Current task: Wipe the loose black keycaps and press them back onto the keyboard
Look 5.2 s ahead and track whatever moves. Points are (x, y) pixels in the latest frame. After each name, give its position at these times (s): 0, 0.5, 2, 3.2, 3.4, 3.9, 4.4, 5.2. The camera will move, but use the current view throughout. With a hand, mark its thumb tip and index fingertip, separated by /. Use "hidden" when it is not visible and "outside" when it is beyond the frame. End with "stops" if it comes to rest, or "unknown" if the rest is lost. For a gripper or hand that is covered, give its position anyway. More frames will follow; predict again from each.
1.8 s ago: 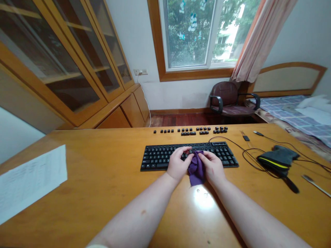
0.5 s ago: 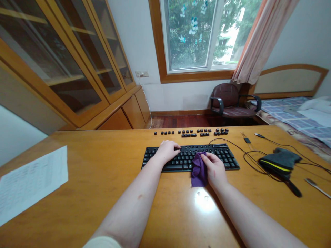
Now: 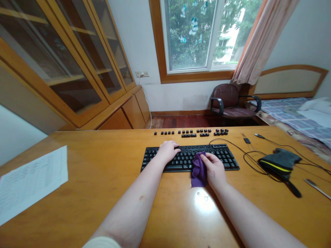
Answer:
black keycap: (183, 136) (183, 136) (193, 157) (197, 159) (197, 158) (194, 158) (194, 156) (195, 159)
left hand: (180, 150)/(180, 146) (180, 149)/(180, 145) (194, 161)/(193, 152) (194, 161)/(196, 156) (194, 161)/(195, 155) (195, 161)/(193, 156) (194, 160)/(192, 156) (194, 162)/(193, 158)
right hand: (201, 156)/(200, 155) (201, 156)/(200, 155) (204, 154)/(199, 151) (196, 161)/(195, 159) stops

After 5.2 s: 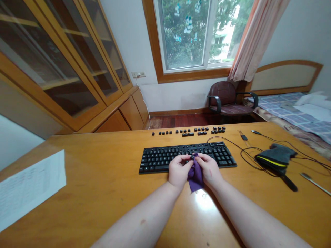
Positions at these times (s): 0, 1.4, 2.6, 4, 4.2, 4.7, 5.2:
black keycap: (192, 158) (194, 157) (195, 157) (181, 149) (181, 149) (179, 148) hidden
left hand: (192, 161)/(190, 157) (192, 160)/(195, 154) (195, 161)/(196, 154) (182, 149)/(183, 148) (183, 150)/(183, 149) (182, 149)/(180, 145) (178, 144)/(177, 139)

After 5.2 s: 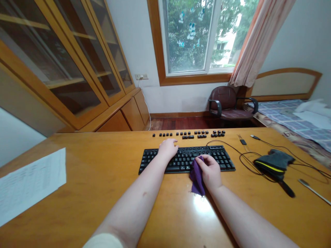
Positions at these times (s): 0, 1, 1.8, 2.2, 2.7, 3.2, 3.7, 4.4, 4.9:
black keycap: (184, 138) (191, 145) (194, 159) (192, 157) (193, 159) (194, 160) (194, 160) (193, 158) (193, 160)
left hand: (178, 146)/(177, 141) (191, 146)/(190, 144) (192, 162)/(193, 157) (190, 161)/(192, 155) (190, 163)/(193, 158) (191, 163)/(194, 159) (194, 163)/(193, 157) (191, 160)/(191, 156) (194, 164)/(191, 162)
right hand: (197, 158)/(198, 158) (199, 156)/(198, 157) (197, 156)/(197, 153) (195, 159)/(193, 155) (193, 163)/(192, 158) (193, 163)/(193, 159) (201, 154)/(198, 154) (196, 157)/(195, 155) (194, 162)/(190, 157)

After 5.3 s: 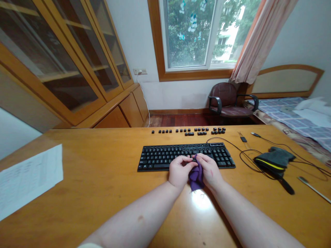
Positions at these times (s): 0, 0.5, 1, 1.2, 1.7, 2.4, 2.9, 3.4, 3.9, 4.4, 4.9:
black keycap: (194, 159) (194, 157) (193, 154) (194, 154) (194, 156) (197, 159) (185, 147) stops
left hand: (196, 163)/(192, 160) (195, 161)/(192, 158) (192, 158)/(191, 150) (192, 159)/(193, 151) (194, 161)/(191, 149) (195, 162)/(197, 156) (185, 149)/(186, 144) (184, 148)/(185, 145) (184, 148)/(185, 146) stops
right hand: (196, 156)/(192, 156) (196, 155)/(193, 158) (195, 155)/(194, 153) (201, 153)/(198, 152) (197, 154)/(196, 154) (200, 154)/(201, 155) (202, 153)/(203, 154) (200, 153)/(201, 155) stops

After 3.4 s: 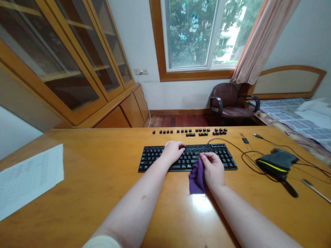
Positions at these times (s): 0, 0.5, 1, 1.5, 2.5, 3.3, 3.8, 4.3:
black keycap: (187, 135) (187, 135) (187, 135) (187, 135) (186, 133) (192, 157) (194, 154) (194, 157)
left hand: (185, 149)/(186, 146) (185, 149)/(185, 147) (186, 149)/(186, 149) (186, 149)/(187, 149) (187, 135)/(187, 131) (189, 160)/(189, 156) (191, 158)/(192, 153) (193, 160)/(192, 156)
right hand: (201, 154)/(203, 156) (200, 154)/(202, 155) (200, 154)/(201, 156) (200, 154)/(200, 155) (198, 155)/(199, 156) (196, 157)/(199, 152) (195, 157)/(196, 153) (196, 158)/(195, 150)

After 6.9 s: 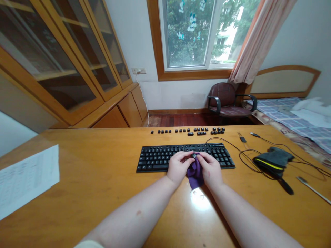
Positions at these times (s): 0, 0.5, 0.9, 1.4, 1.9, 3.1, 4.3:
black keycap: (194, 156) (193, 156) (193, 156) (193, 158) (191, 155) (187, 147) (187, 147)
left hand: (193, 159)/(193, 153) (193, 162)/(192, 152) (192, 162)/(192, 151) (194, 163)/(194, 158) (191, 158)/(191, 153) (188, 149)/(189, 147) (188, 148)/(189, 148)
right hand: (198, 155)/(195, 154) (195, 158)/(193, 157) (194, 157)/(193, 154) (197, 154)/(196, 154) (205, 151)/(203, 152) (204, 152)/(201, 152) (203, 151)/(200, 152)

